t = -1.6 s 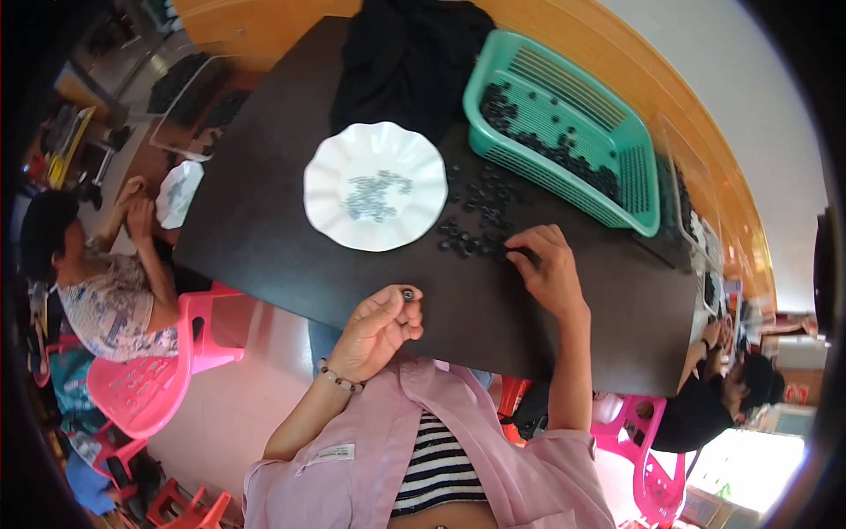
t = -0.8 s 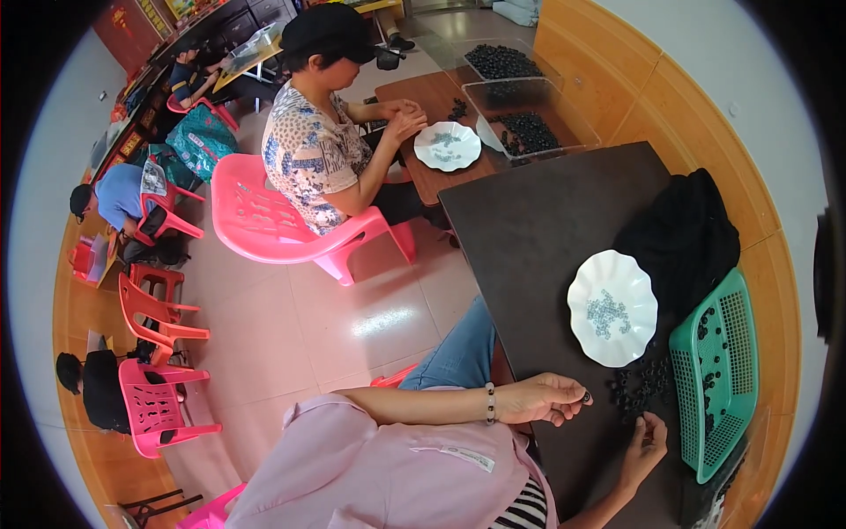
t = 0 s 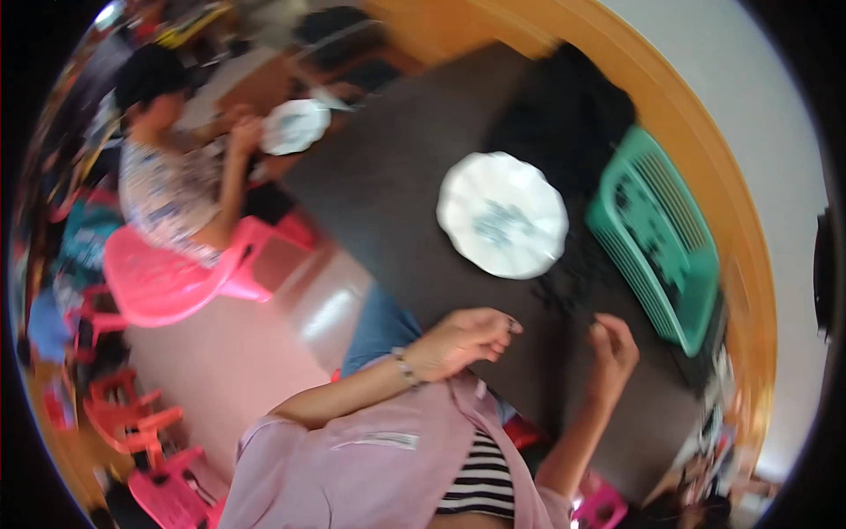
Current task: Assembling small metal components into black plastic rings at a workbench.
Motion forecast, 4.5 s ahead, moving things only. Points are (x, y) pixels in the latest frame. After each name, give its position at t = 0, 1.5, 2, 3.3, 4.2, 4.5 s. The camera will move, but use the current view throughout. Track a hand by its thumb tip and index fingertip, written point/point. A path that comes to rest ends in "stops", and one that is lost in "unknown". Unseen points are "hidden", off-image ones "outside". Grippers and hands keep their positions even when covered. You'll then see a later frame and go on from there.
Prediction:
black plastic ring: (512, 324) (527, 354) (528, 366) stops
left hand: (502, 323)/(517, 330) (525, 348)/(528, 352) (527, 363)/(523, 366) stops
right hand: (597, 329)/(597, 320) (535, 364)/(547, 355) (528, 381)/(535, 346) (526, 375)/(540, 366) (525, 378)/(538, 359) (519, 381)/(531, 347)

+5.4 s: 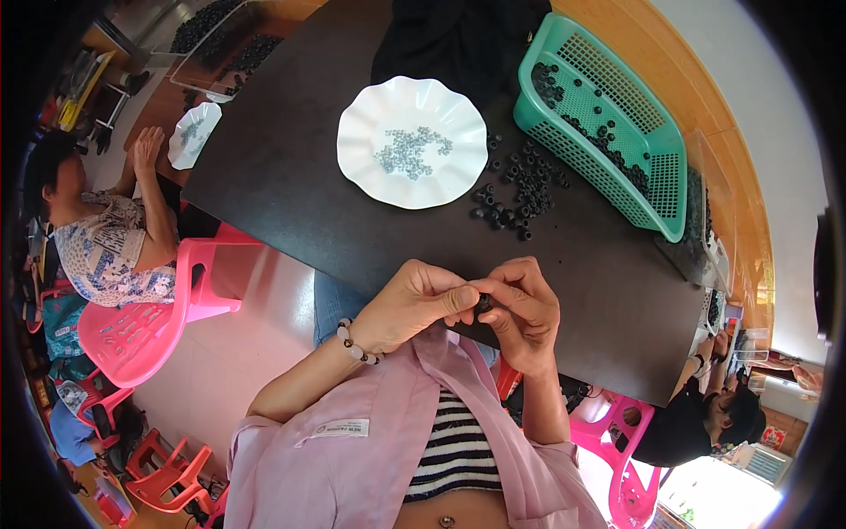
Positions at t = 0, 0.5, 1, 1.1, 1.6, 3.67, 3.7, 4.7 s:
left hand: (476, 293)/(482, 307) (477, 294)/(483, 310) (471, 293)/(479, 308) (469, 290)/(479, 307) (474, 288)/(484, 305) (461, 282)/(479, 281) stops
right hand: (475, 314)/(476, 286) (474, 313)/(478, 287) (472, 312)/(474, 285) (472, 316)/(475, 280) (467, 323)/(484, 272) (564, 244)/(577, 231) (552, 246)/(566, 232) (519, 234)/(524, 216)

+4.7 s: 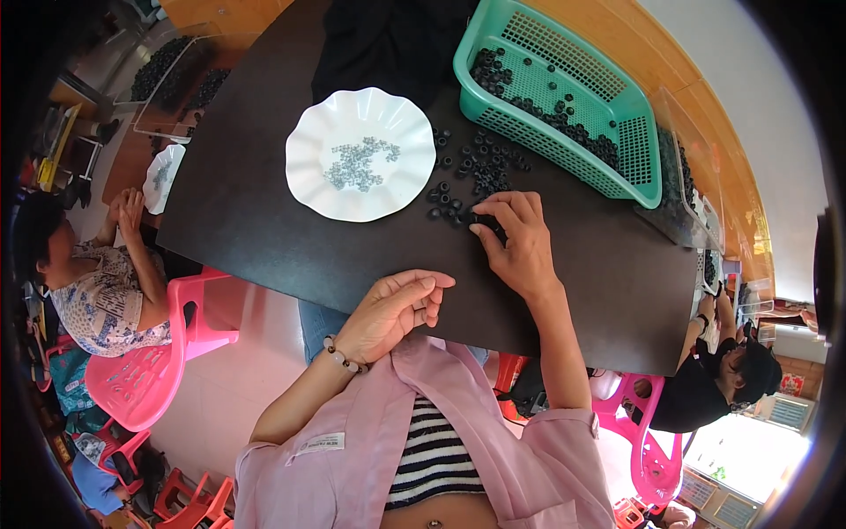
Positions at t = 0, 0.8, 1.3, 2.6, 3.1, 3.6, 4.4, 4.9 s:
black plastic ring: hidden (453, 215) (447, 267) (403, 271) (404, 271) (404, 272) (417, 282) (423, 292)
left hand: (429, 281)/(450, 284) (428, 280)/(450, 283) (423, 273)/(452, 278) (389, 270)/(410, 269) (391, 271)/(415, 270) (391, 273)/(415, 271) (403, 284)/(422, 279) (417, 296)/(431, 291)
right hand: (484, 228)/(484, 209) (458, 223)/(461, 204) (459, 274)/(456, 254) (418, 156)/(403, 150) (411, 157)/(398, 150) (397, 158)/(390, 152) (439, 287)/(435, 278) (440, 292)/(441, 281)

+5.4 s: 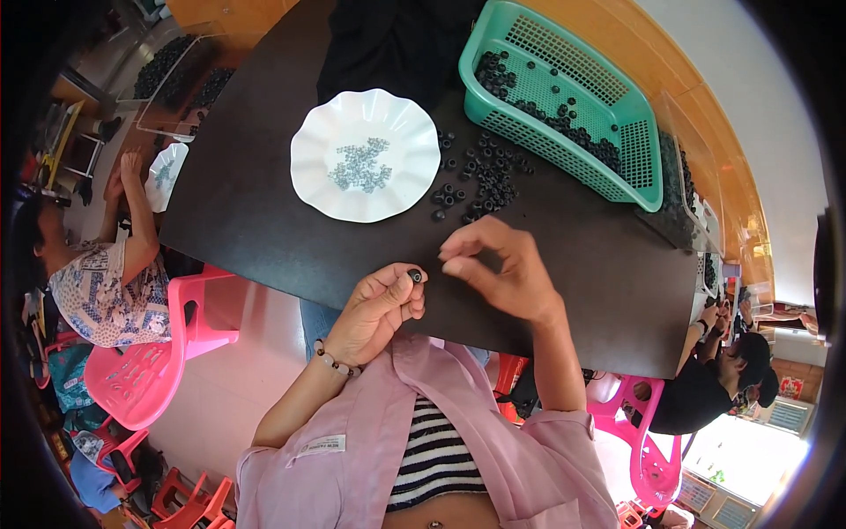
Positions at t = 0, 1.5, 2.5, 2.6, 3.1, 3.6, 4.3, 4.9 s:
black plastic ring: (415, 275) (428, 272) (440, 277) (440, 279) (440, 285) stops
small metal component: (416, 276) (430, 273) (442, 279) (443, 280) hidden hidden hidden hidden
black plastic cap: hidden (501, 238) (465, 274) (465, 276) (454, 285) (447, 287) stops
left hand: (402, 275)/(422, 276) (415, 272)/(435, 271) (425, 276)/(446, 282) (426, 277)/(445, 284) (423, 282)/(440, 289) (425, 286)/(441, 289) (435, 293)/(445, 294) (433, 295)/(447, 279)
right hand: (457, 261)/(456, 249) (512, 234)/(502, 226) (473, 273)/(463, 264) (472, 274)/(463, 266) (460, 287)/(458, 275) (452, 294)/(453, 280) (458, 299)/(429, 268) (450, 298)/(417, 277)

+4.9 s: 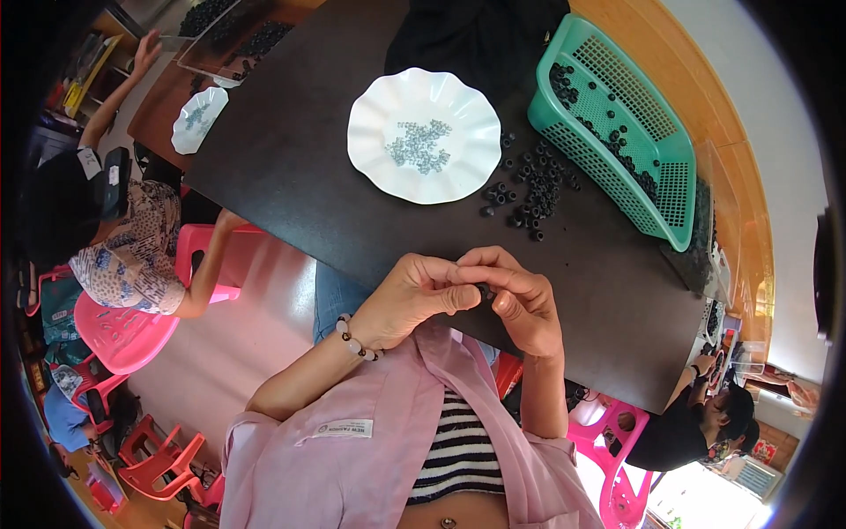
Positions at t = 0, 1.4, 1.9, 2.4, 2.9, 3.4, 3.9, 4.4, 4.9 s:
black plastic ring: (482, 290) (479, 336) (489, 309) (487, 303) (482, 300) (485, 312) (484, 295) (509, 285) hidden
black plastic cap: (489, 294) (484, 337) (496, 309) (493, 305) (488, 303) (490, 314) (489, 297) (515, 287) hidden
left hand: (477, 293)/(490, 279) (474, 343)/(476, 336) (482, 312)/(486, 314) (477, 305)/(483, 306) (470, 302)/(478, 306) (479, 313)/(476, 322) (472, 288)/(480, 298) (470, 281)/(486, 288) (462, 274)/(483, 278)
right hand: (496, 300)/(466, 273) (490, 344)/(466, 322) (510, 316)/(476, 287) (516, 316)/(479, 277) (505, 320)/(480, 277) (498, 320)/(472, 300) (490, 321)/(474, 277) (501, 295)/(506, 275) (712, 236)/(714, 231)

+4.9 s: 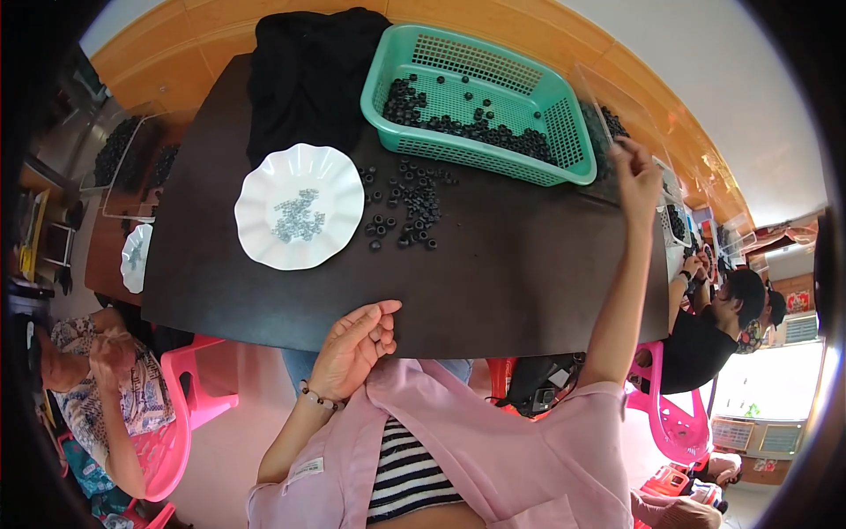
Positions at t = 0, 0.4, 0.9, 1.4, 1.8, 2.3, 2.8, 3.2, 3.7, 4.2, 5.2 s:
black plastic ring: hidden hidden hidden hidden (413, 241) (410, 268) (393, 315) (391, 320) (360, 311) stops
left hand: (373, 309)/(397, 305) (374, 311)/(395, 306) (377, 315)/(395, 311) (378, 314)/(397, 309) (377, 312)/(398, 309) (379, 306)/(402, 304) (383, 317)/(401, 303) (380, 321)/(399, 312) (353, 315)/(372, 309) (347, 312)/(367, 305) (354, 310)/(374, 304)
right hand: (615, 148)/(616, 142) (633, 141)/(639, 139) (510, 196)/(511, 178) (420, 250)/(408, 226) (426, 247)/(419, 229) (422, 276)/(417, 256) (405, 321)/(394, 300) (401, 325)/(387, 305) (407, 287)/(398, 266) (346, 204)/(337, 201) (335, 188)/(326, 184)

